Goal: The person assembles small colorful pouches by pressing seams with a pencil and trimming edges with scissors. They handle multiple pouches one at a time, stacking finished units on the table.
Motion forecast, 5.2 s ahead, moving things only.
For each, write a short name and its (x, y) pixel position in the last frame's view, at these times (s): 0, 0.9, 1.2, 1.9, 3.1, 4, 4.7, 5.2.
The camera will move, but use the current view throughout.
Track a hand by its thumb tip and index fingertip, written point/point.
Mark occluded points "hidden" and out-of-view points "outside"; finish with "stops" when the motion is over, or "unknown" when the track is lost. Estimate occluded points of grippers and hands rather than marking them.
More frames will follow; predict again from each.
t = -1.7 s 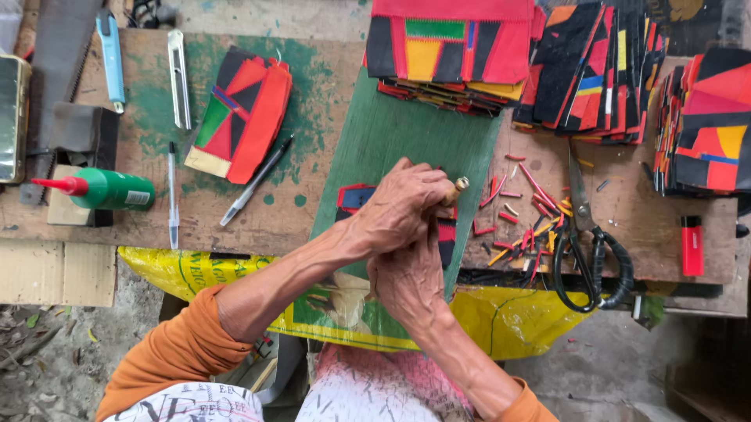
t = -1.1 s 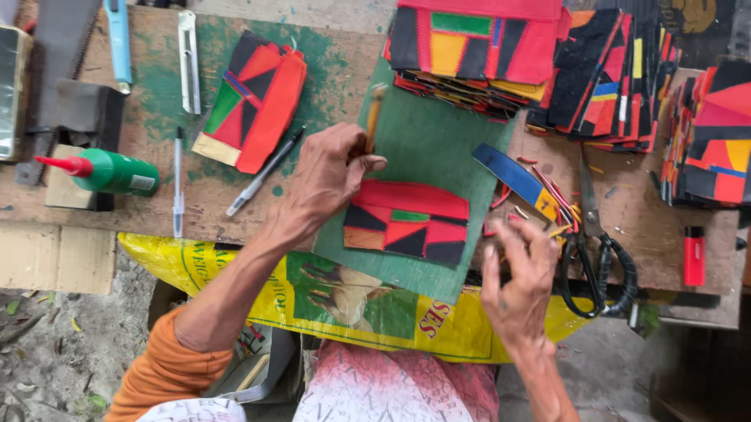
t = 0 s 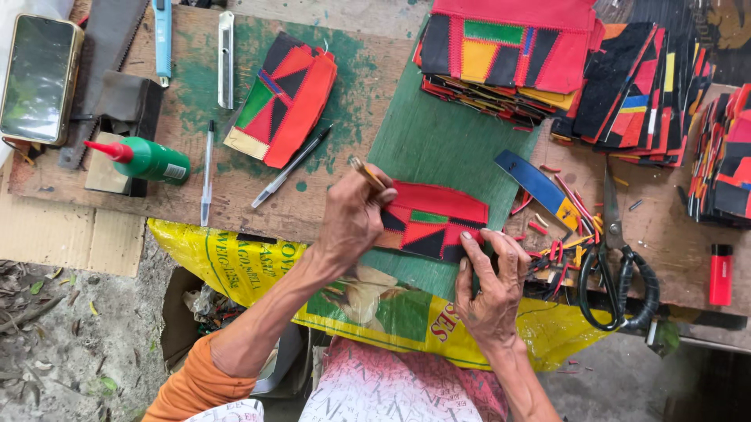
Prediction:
yellow pencil: (372, 179) (386, 189) (411, 161) (458, 192) (438, 137) (425, 145) stops
black-handled scissors: (614, 243) (614, 243) (614, 243) (614, 243) (614, 243) (551, 326) (467, 324) (467, 323)
red patchwork pouch with tan corner: (427, 222) (427, 222) (427, 222) (427, 222) (427, 222) (400, 211) (413, 222) (416, 224)
left hand: (390, 192)/(387, 189) (386, 199)/(389, 192) (410, 187)/(429, 176) (464, 204)/(466, 199) (388, 167)/(400, 149) (423, 235)/(417, 210) (450, 254)/(445, 238) (455, 255)/(451, 248)
right hand: (468, 261)/(466, 233) (469, 261)/(468, 234) (470, 261)/(469, 233) (472, 259)/(471, 231) (610, 305)/(626, 287) (493, 364)/(502, 355) (438, 341)/(435, 337) (443, 334)/(438, 338)

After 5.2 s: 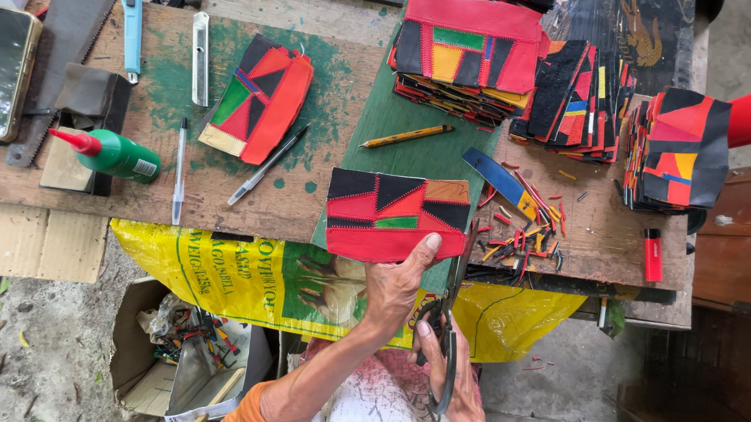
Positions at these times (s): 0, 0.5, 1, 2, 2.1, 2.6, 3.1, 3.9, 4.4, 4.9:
blue template strip with yellow tip: (501, 182) (501, 182) (501, 182) (501, 182) (503, 193) (519, 197) (516, 215) (421, 189) (415, 197) (424, 194)
black-handled scissors: (447, 305) (447, 306) (489, 289) (559, 242) stops
red patchwork pouch with tan corner: (397, 216) (400, 220) (406, 180) (483, 43) stops
orange-red patchwork pouch with cream corner: (257, 100) (257, 100) (257, 100) (257, 100) (265, 98) (363, 188) (413, 214) stops
left hand: (434, 239)/(429, 236) (434, 238)/(429, 236) (419, 220)/(399, 189) (266, 128)/(239, 89) (266, 127)/(245, 97) (330, 200)/(335, 172) (375, 253)/(373, 227) (402, 200)/(398, 185) (399, 185)/(409, 174) (403, 187)/(407, 177)
right hand: (424, 322)/(418, 330) (425, 326)/(420, 332) (464, 313)/(477, 332) (542, 239)/(549, 228) (517, 223)/(530, 196) (520, 221)/(536, 199) (519, 237)/(537, 213) (428, 231)/(423, 212) (407, 249)/(406, 230) (410, 246)/(408, 221)

